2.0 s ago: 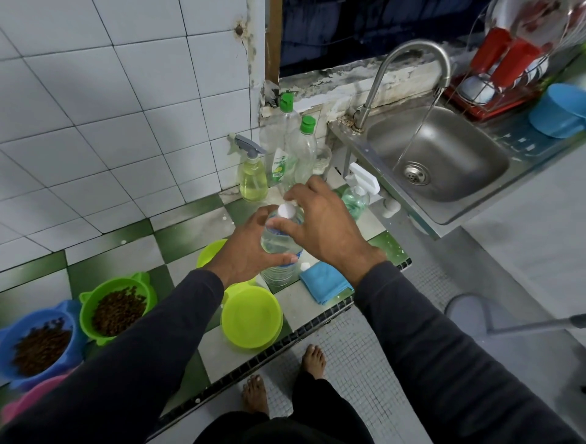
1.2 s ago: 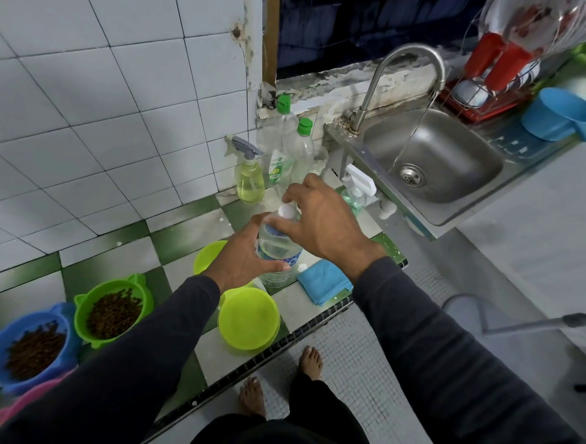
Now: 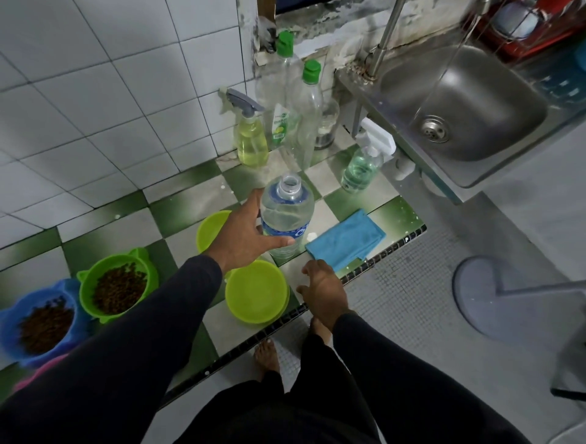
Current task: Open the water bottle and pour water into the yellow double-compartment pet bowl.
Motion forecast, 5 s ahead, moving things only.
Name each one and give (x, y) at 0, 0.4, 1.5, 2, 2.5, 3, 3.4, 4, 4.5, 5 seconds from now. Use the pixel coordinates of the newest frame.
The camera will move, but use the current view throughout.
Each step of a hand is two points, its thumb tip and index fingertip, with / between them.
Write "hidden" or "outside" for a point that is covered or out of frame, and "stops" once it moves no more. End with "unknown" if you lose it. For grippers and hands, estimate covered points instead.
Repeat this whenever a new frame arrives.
clear water bottle with blue label: (286, 218) (286, 219) (286, 218) (285, 221) (304, 265) (350, 383) (352, 415) (322, 379) (307, 358) (307, 356)
left hand: (298, 238)/(282, 191) (298, 240)/(281, 192) (294, 213)/(284, 171) (290, 219)/(281, 170) (313, 271)/(302, 204) (358, 391)/(345, 338) (348, 419)/(332, 363) (310, 373)/(301, 335) (288, 339)/(284, 316) (283, 331)/(282, 317)
right hand: (298, 290)/(304, 273) (297, 282)/(306, 261) (264, 242)/(291, 208) (263, 247)/(293, 211) (279, 291)/(311, 248) (324, 407)/(353, 351) outside/(354, 384) (311, 413)/(326, 359) (301, 391)/(314, 347) (302, 393)/(315, 344)

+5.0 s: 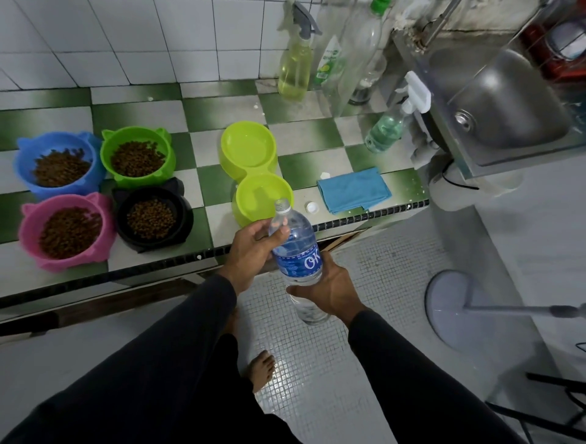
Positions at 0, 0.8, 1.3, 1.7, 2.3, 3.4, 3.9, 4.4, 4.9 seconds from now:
left hand: (286, 226)/(286, 220) (283, 223)/(284, 224) (283, 221)/(284, 226) (282, 219)/(284, 226) stops
right hand: (284, 290)/(306, 259) (288, 289)/(307, 260) (293, 290)/(308, 260) (294, 288)/(310, 259) (298, 286)/(314, 255) stops

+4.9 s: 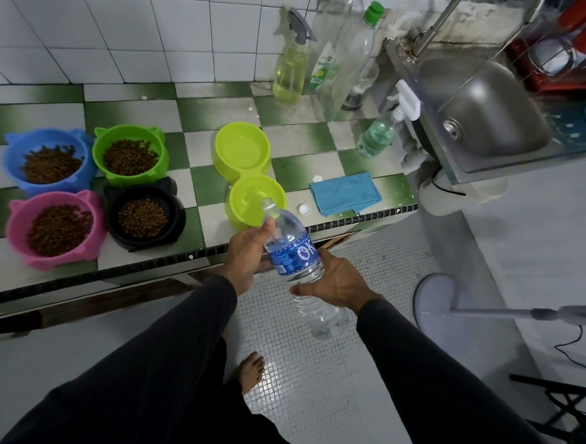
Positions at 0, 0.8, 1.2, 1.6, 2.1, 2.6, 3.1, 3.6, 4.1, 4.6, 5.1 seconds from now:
clear water bottle with blue label: (299, 265) (292, 253) (291, 234) (289, 210) (288, 199) (283, 196) stops
left hand: (274, 218)/(280, 230) (276, 211)/(275, 213) (275, 190)/(272, 188) (270, 163)/(269, 166) (265, 150)/(266, 161) (256, 144)/(263, 165) (253, 140)/(262, 162) (252, 145)/(262, 163) stops
right hand: (290, 288)/(306, 261) (283, 280)/(298, 249) (282, 261)/(298, 231) (281, 237)/(298, 208) (280, 226)/(298, 196) (276, 219)/(294, 194) stops

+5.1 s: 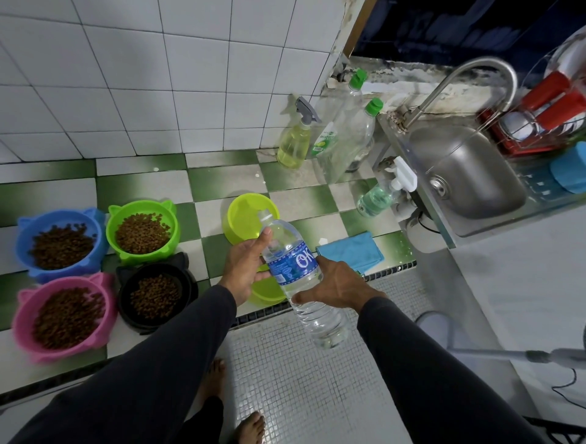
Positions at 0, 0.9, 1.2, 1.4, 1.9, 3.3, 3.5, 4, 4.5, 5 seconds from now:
clear water bottle with blue label: (298, 274) (300, 274) (300, 274) (300, 274) (299, 273) (322, 226) (330, 211) (332, 200) (328, 206) (327, 209)
left hand: (271, 230)/(275, 242) (272, 229)/(277, 239) (272, 229)/(276, 239) (272, 229)/(275, 239) (270, 228)/(274, 239) (326, 189)/(317, 180) (346, 178)/(334, 164) (354, 183)/(329, 156) (347, 197)/(326, 169) (348, 199)/(337, 164)
right hand: (292, 300)/(304, 271) (294, 299)/(306, 270) (295, 298)/(306, 270) (294, 298)/(306, 269) (294, 298)/(305, 269) (307, 255)/(324, 220) (312, 241)/(329, 206) (325, 226)/(327, 198) (315, 228)/(319, 205) (318, 243)/(331, 224)

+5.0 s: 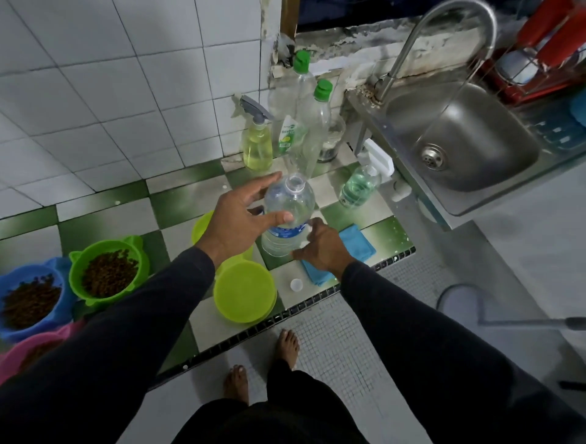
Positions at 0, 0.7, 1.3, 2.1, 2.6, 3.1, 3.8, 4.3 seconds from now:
white bottle cap: (296, 285) (306, 252) (321, 206) (299, 179) stops
left hand: (294, 212)/(281, 172) (291, 220)/(278, 177) (294, 221)/(282, 177) (297, 236)/(282, 187) stops
right hand: (291, 254)/(305, 229) (296, 285)/(289, 277) (314, 213)/(325, 202) (307, 184)/(291, 165) (276, 190)/(320, 184) (276, 190)/(309, 175) (292, 192)/(291, 176) (297, 191)/(291, 178)

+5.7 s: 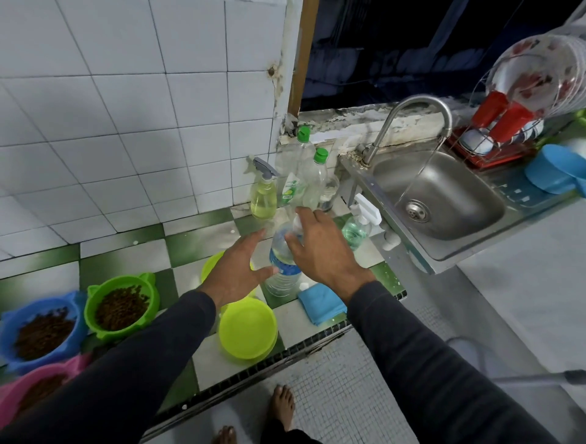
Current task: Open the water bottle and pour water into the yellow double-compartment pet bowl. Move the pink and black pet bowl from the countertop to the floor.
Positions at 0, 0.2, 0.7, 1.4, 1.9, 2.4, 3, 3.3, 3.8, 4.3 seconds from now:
pink cat-ear pet bowl: (38, 388) (38, 388) (38, 388) (38, 388) (38, 388) (38, 388) (48, 406) (47, 405) (7, 417) outside
black cat-ear pet bowl: (123, 342) (123, 342) (123, 342) (123, 342) (123, 342) (123, 342) (70, 407) (62, 410) (16, 428) outside
left hand: (277, 267)/(263, 227) (249, 272)/(237, 231) (156, 332)/(138, 277) outside outside outside (11, 439)/(15, 436) (8, 440)/outside outside outside
right hand: (289, 234)/(299, 211) (277, 241)/(295, 208) (194, 310)/(224, 253) outside/(84, 392) outside/(115, 377) (133, 390)/(167, 373) (154, 378)/(167, 385) (145, 377)/(166, 368) (130, 384)/(149, 372) (62, 367)/(91, 349)

